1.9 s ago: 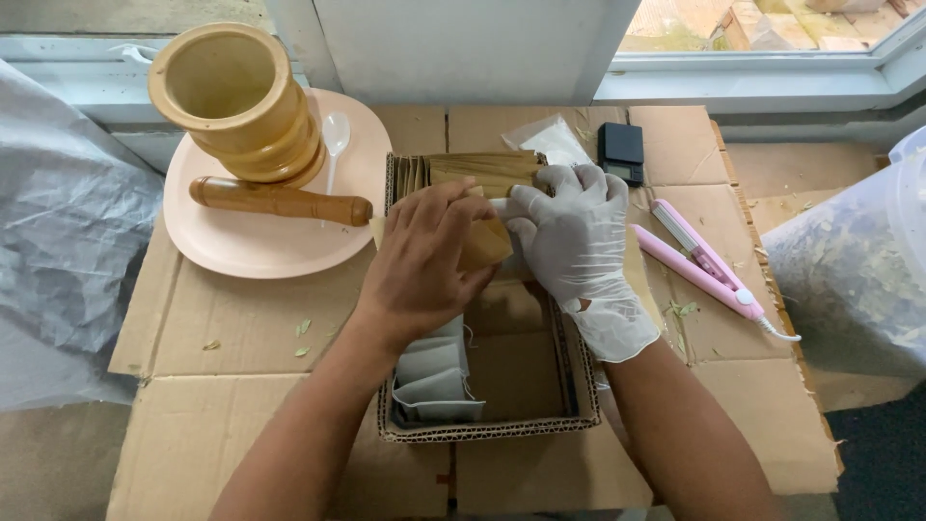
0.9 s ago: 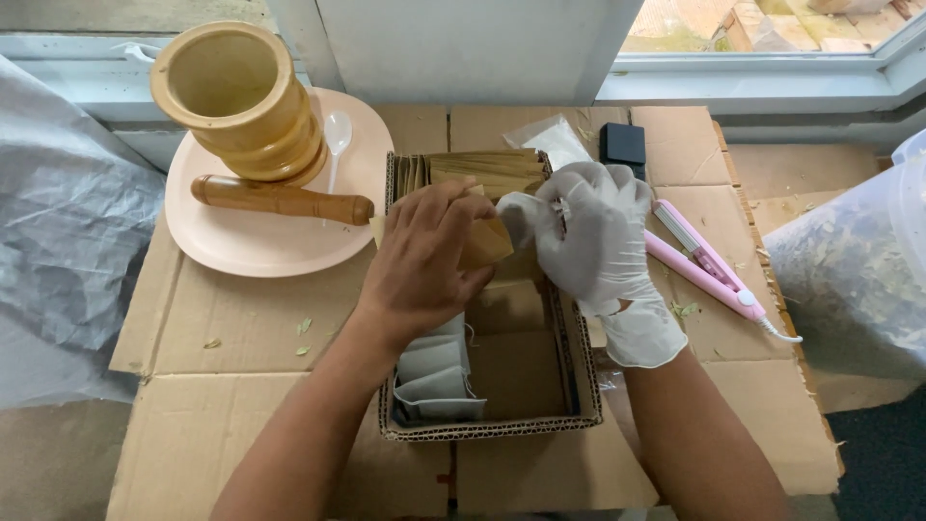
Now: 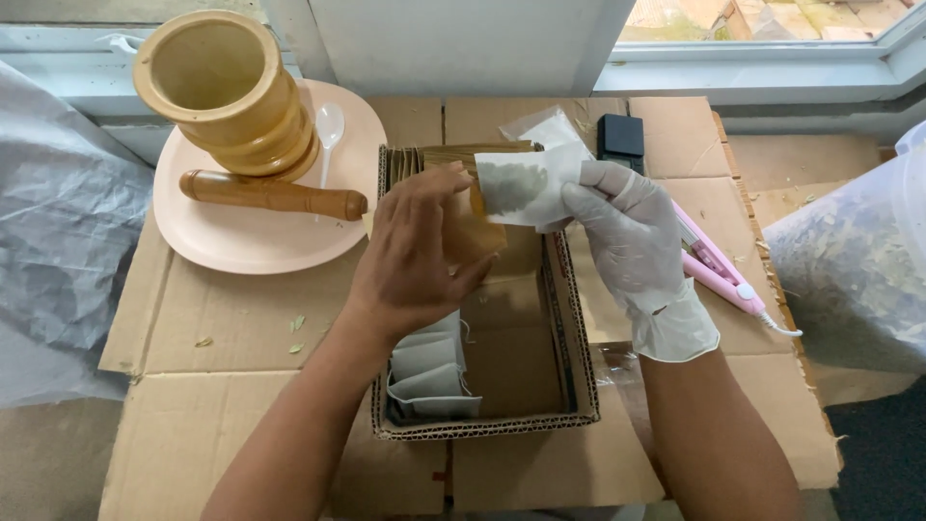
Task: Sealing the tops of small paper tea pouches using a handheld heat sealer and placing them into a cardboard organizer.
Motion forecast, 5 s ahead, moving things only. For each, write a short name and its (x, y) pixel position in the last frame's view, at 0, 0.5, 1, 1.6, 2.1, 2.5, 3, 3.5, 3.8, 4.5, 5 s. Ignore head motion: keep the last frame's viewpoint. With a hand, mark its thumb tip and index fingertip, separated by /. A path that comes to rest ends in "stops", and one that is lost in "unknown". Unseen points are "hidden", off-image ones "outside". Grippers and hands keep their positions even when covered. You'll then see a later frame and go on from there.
brown paper pouch: (470, 229) (468, 227) (474, 235) (481, 236) (480, 243) (484, 212) (481, 216) (489, 218) (490, 218) (495, 216) (495, 212)
white filled tea bag: (527, 185) (525, 197) (522, 203) (523, 200) (517, 209) (555, 193) (560, 200) hidden hidden hidden hidden
left hand: (490, 259)/(468, 186) (491, 265)/(471, 178) (481, 268)/(485, 180) (494, 253)/(491, 184) (493, 238)/(496, 193) (505, 255)/(439, 156) (485, 251)/(430, 175) (460, 259)/(442, 195) (475, 266)/(445, 196) (467, 260)/(454, 185) (463, 261)/(450, 201)
right hand: (563, 191)/(556, 171) (554, 197)/(549, 183) (542, 204)/(533, 196) (502, 226)/(514, 195) (509, 237)/(507, 185) (529, 221)/(543, 161) (524, 226)/(534, 153) (497, 238)/(515, 125) (491, 239)/(527, 131) (501, 226)/(550, 131) (503, 227)/(550, 133)

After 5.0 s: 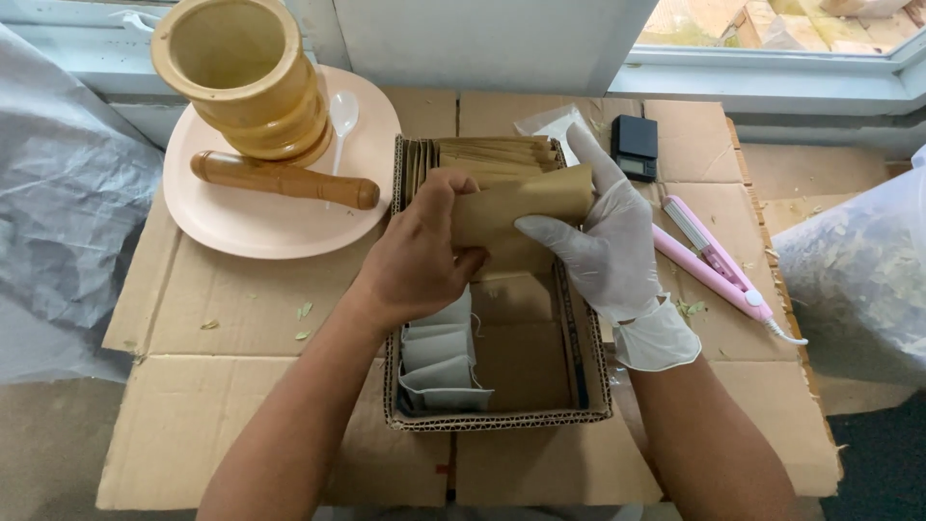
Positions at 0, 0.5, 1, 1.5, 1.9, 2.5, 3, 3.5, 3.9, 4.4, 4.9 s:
brown paper pouch: (514, 207) (511, 202) (505, 205) (505, 196) (503, 199) (490, 184) (500, 192) (505, 209) (501, 209) (513, 232) (515, 246)
left hand: (477, 255)/(468, 194) (480, 255)/(466, 186) (487, 248)/(478, 168) (477, 250)/(471, 155) (481, 256)/(476, 163) (462, 242)/(447, 145) (485, 244)/(467, 151) (523, 269)/(471, 154) (527, 275)/(464, 154) (496, 248)/(510, 189) (503, 236)/(513, 224)
right hand: (522, 222)/(573, 130) (514, 218)/(576, 130) (513, 213)/(566, 126) (538, 214)/(613, 118) (524, 218)/(563, 122) (545, 219)/(566, 140) (563, 191)/(598, 133) (612, 189)/(640, 126) (553, 207)/(559, 199) (543, 211)/(543, 204) (537, 221)/(536, 214)

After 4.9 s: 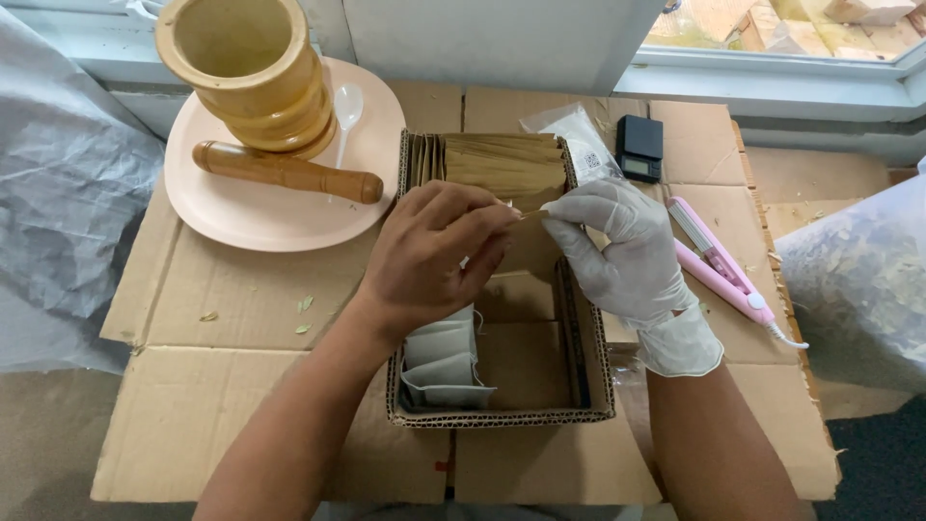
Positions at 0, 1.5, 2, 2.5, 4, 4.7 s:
left hand: (512, 232)/(523, 220) (506, 222)/(498, 215) (502, 217)/(503, 199) (501, 219)/(507, 217) (493, 225)/(495, 226) (512, 249)/(516, 222)
right hand: (546, 218)/(546, 211) (547, 213)/(544, 210) (548, 210)/(544, 208) (550, 204)/(547, 200) (520, 234)/(516, 201) (531, 222)/(528, 216)

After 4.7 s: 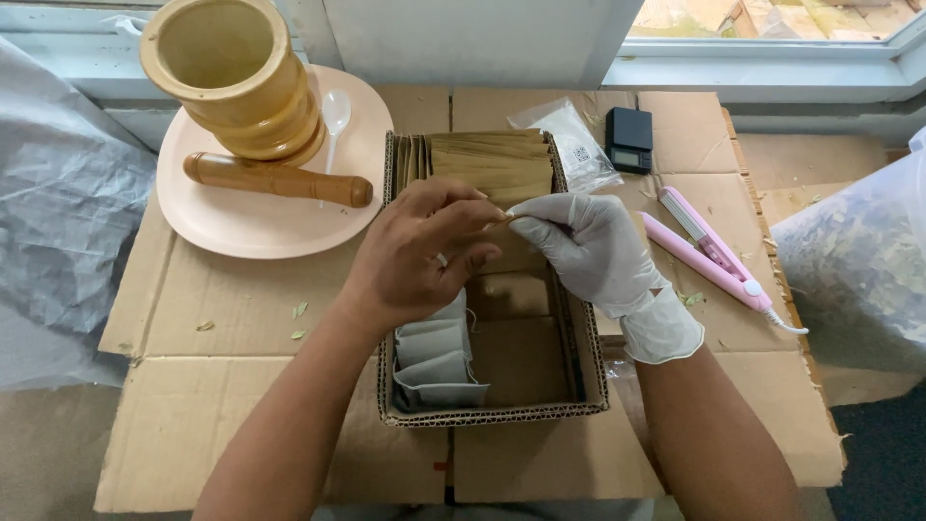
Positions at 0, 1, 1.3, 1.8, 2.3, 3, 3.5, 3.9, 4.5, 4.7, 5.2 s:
brown paper pouch: (506, 249) (502, 245) (501, 244) (506, 244) (506, 245) (508, 227) (504, 239) (501, 239) (495, 232) (494, 231) (495, 210)
left hand: (497, 245)/(499, 217) (494, 245)/(474, 226) (491, 247)/(473, 236) (494, 233)/(504, 226) (493, 238)/(489, 217) (476, 225)/(471, 191) (470, 218)/(471, 210) (465, 222)/(468, 209) (470, 223)/(460, 193) (469, 218)/(460, 186) (487, 236)/(473, 168)
right hand: (517, 217)/(513, 211) (513, 213)/(509, 209) (511, 212)/(507, 208) (508, 214)/(504, 210) (513, 214)/(507, 208) (547, 188)/(539, 185) (532, 215)/(534, 199) (531, 216)/(532, 197) (531, 218)/(537, 185) (531, 214)/(540, 173) (519, 231)/(529, 189)

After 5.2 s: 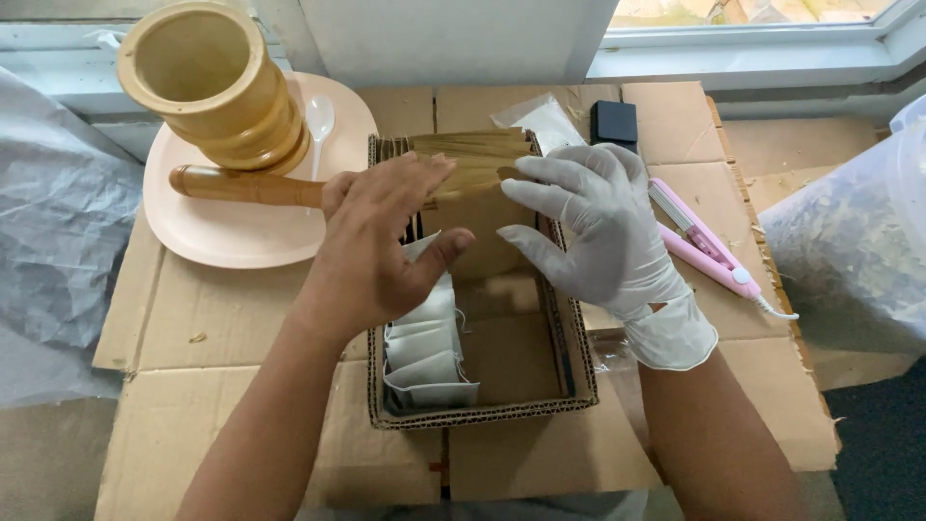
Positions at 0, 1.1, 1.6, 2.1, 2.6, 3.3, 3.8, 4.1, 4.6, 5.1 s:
brown paper pouch: (477, 229) (477, 229) (477, 229) (477, 229) (484, 231) (493, 240) stops
pink handheld heat sealer: (705, 246) (708, 219) (704, 217) (748, 187) (536, 169) (510, 196) stops
left hand: (467, 236)/(451, 169) (693, 286)/(673, 195) (705, 284)/(694, 213) (672, 259)/(711, 170) (458, 232)/(422, 196) (470, 209)/(458, 212) (468, 207)/(455, 216) (471, 211)/(454, 221) (470, 221)/(461, 215) (466, 216)/(461, 211)
right hand: (500, 230)/(507, 188) (689, 227)/(700, 180) (677, 245)/(697, 215) (690, 221)/(740, 153) (528, 199)/(521, 127) (502, 210)/(513, 172) (509, 201)/(517, 182) (507, 203)/(516, 183) (509, 206)/(515, 176) (503, 209)/(513, 172)

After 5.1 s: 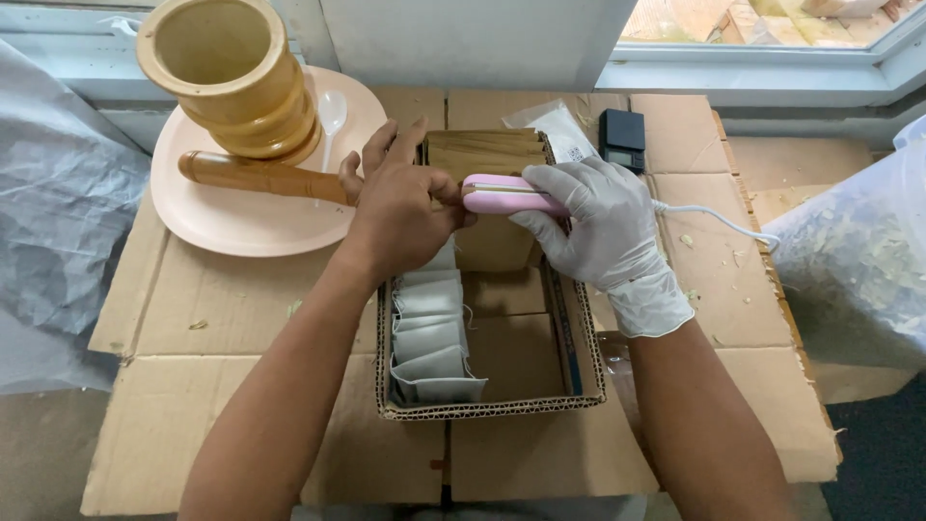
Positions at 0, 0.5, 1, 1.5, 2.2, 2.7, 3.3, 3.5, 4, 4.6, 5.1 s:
pink handheld heat sealer: (522, 195) (522, 198) (524, 201) (529, 203) (531, 202) (519, 209) (518, 213) (515, 213) (515, 216) (517, 214) (519, 209)
left hand: (474, 214)/(469, 209) (477, 220)/(472, 208) (495, 225)/(476, 192) (516, 226)/(486, 202) (478, 252)/(458, 143) (469, 245)/(430, 206) (496, 237)/(486, 210) (503, 242)/(492, 201) (501, 239)/(496, 212) (498, 199)/(483, 211) (492, 194)/(472, 208)
right hand: (513, 207)/(525, 171) (513, 212)/(525, 177) (521, 208)/(525, 182) (526, 209)/(533, 189) (525, 207)/(535, 189) (514, 217)/(524, 196) (515, 219)/(520, 200) (517, 219)/(522, 197) (516, 222)/(519, 198) (514, 219)/(520, 196) (518, 217)/(529, 188)

